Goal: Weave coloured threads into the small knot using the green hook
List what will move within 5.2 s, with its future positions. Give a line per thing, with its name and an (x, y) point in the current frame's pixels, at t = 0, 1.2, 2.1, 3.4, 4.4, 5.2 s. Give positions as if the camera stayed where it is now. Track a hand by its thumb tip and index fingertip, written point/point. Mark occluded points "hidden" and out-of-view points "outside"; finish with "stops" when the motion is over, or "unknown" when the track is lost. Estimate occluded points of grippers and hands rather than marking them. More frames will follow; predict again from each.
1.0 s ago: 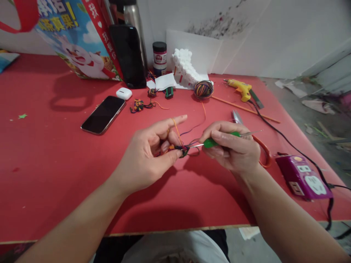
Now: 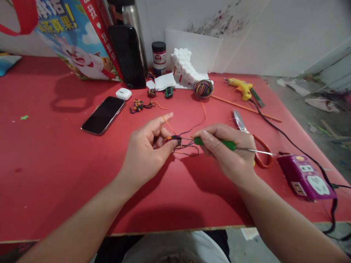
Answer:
green-handled crochet hook: (216, 144) (201, 165) (224, 142) (210, 145) (199, 136) (198, 131)
small knot of coloured threads: (175, 140) (174, 138) (175, 144) (181, 146) (183, 137) (183, 132)
left hand: (180, 140)/(174, 114) (179, 136)/(180, 109) (177, 146)/(190, 115) (191, 143)/(186, 118) (187, 142)/(178, 112) (185, 139)/(172, 109)
right hand: (200, 132)/(193, 142) (183, 153)/(176, 144) (204, 134)/(203, 142) (205, 134)/(194, 142) (197, 124)/(190, 128) (193, 117)/(194, 127)

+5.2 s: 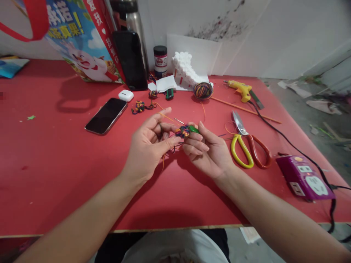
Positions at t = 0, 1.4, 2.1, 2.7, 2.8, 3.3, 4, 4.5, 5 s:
green-handled crochet hook: (197, 131) (194, 137) (198, 141) (199, 134) (199, 134) (200, 137) (200, 142) (199, 144) (200, 150)
small knot of coloured threads: (183, 132) (178, 136) (177, 140) (181, 136) (181, 136) (180, 137) (180, 134) (180, 137) (179, 140)
left hand: (185, 138)/(172, 110) (184, 137)/(172, 113) (192, 141)/(173, 108) (179, 133)/(173, 110) (180, 134)/(173, 109) (181, 134)/(176, 111) (186, 133)/(166, 100) (191, 138)/(166, 100) (187, 139)/(176, 106)
right hand: (193, 118)/(193, 127) (191, 127)/(185, 133) (195, 131)/(186, 137) (197, 123)/(189, 129) (196, 123)/(188, 130) (199, 125)/(189, 132) (191, 130)/(187, 130) (189, 139)/(183, 134) (190, 152)/(183, 135)

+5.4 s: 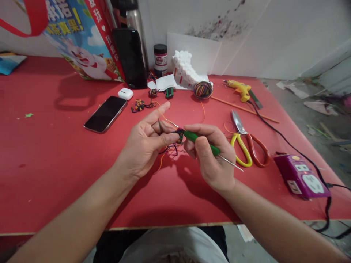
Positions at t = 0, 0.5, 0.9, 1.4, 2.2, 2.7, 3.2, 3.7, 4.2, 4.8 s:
small knot of coloured threads: (179, 135) (177, 135) (176, 134) (171, 132) (167, 130) (163, 130) (165, 129) (162, 131) (161, 130) (158, 128)
left hand: (185, 135)/(170, 100) (184, 136)/(168, 100) (183, 134)/(168, 99) (179, 131)/(167, 98) (172, 129)/(165, 100) (166, 130)/(163, 102) (173, 127)/(167, 102) (169, 130)/(168, 104) (170, 130)/(173, 114) (168, 131)/(177, 106)
right hand: (194, 139)/(186, 129) (198, 139)/(187, 131) (196, 139)/(187, 130) (196, 139)/(187, 131) (194, 140)/(185, 132) (191, 141)/(183, 137) (193, 139)/(186, 132) (191, 141)/(183, 137) stops

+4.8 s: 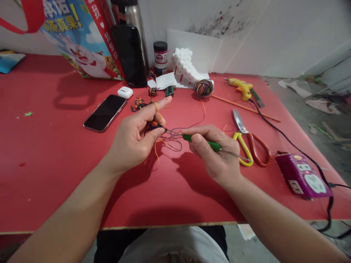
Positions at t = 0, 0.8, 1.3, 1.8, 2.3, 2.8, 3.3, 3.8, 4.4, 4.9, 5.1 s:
green-handled crochet hook: (202, 142) (202, 151) (202, 150) (201, 145) (207, 144) (206, 143) (205, 151) (207, 140) (204, 149) (209, 139) (203, 157)
small knot of coloured threads: (157, 127) (161, 132) (160, 133) (159, 137) (162, 131) (159, 136) (159, 133) (159, 134) (158, 131) (159, 129) (158, 132)
left hand: (168, 130)/(177, 105) (166, 131)/(171, 113) (166, 133)/(173, 115) (168, 141)/(178, 125) (174, 136)/(176, 117) (170, 143)/(176, 120) (168, 135)/(171, 113) (171, 141)/(176, 113) (170, 135)/(175, 112) (171, 131)/(176, 107) (165, 134)/(171, 115)
right hand: (189, 136)/(181, 135) (184, 148)/(173, 143) (184, 147)/(175, 145) (184, 140)/(179, 145) (190, 140)/(181, 139) (188, 141)/(183, 143) (185, 149)/(178, 146) (191, 133)/(185, 138) (184, 146)/(178, 148) (194, 130)/(187, 134) (183, 157)/(171, 154)

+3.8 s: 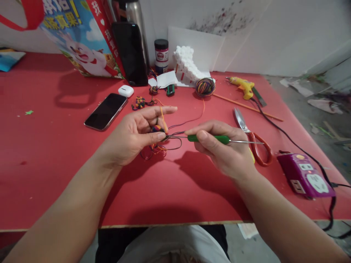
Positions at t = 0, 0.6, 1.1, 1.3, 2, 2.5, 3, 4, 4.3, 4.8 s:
green-handled crochet hook: (208, 139) (205, 148) (211, 138) (205, 156) (207, 136) (208, 136) (207, 130) (208, 134) (212, 130) (213, 128)
small knot of coloured threads: (160, 132) (159, 129) (160, 127) (159, 130) (158, 126) (160, 133) (167, 129) (168, 129) (170, 129) (172, 126)
left hand: (173, 140)/(177, 111) (171, 133)/(176, 110) (172, 130)/(177, 106) (167, 132)/(172, 114) (170, 128)/(173, 104) (171, 135)/(178, 113) (179, 130)/(178, 107) (179, 126)/(172, 102) (181, 129)/(173, 105) (183, 127)/(173, 105)
right hand: (193, 132)/(186, 137) (185, 145)/(180, 146) (195, 129)/(189, 133) (184, 156)/(173, 152) (194, 126)/(187, 130) (198, 124)/(190, 134) (203, 117)/(193, 124) (202, 125)/(194, 130) (208, 119)/(196, 125) (208, 114)/(196, 122)

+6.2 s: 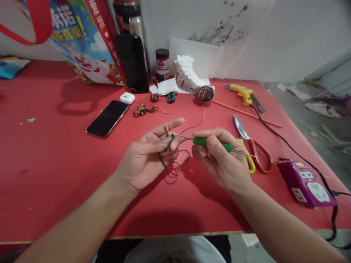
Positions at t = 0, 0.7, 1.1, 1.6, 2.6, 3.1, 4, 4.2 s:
green-handled crochet hook: (212, 145) (216, 146) (218, 148) (221, 149) (218, 167) (218, 163) (229, 134) (214, 143)
small knot of coloured threads: (169, 142) (168, 143) (168, 144) (168, 147) (167, 161) (169, 168) (171, 147) (172, 146)
left hand: (177, 140)/(184, 122) (175, 140)/(187, 125) (175, 144)/(186, 127) (173, 144)/(189, 134) (178, 157)/(186, 151) (181, 169)/(193, 167) (182, 142)/(186, 121) (182, 142)/(182, 117)
right hand: (208, 135)/(198, 137) (209, 141)/(199, 137) (206, 142)/(198, 140) (206, 145)/(198, 144) (192, 168)/(183, 174) (198, 166)/(195, 173) (224, 123)/(211, 125) (195, 140)/(188, 137)

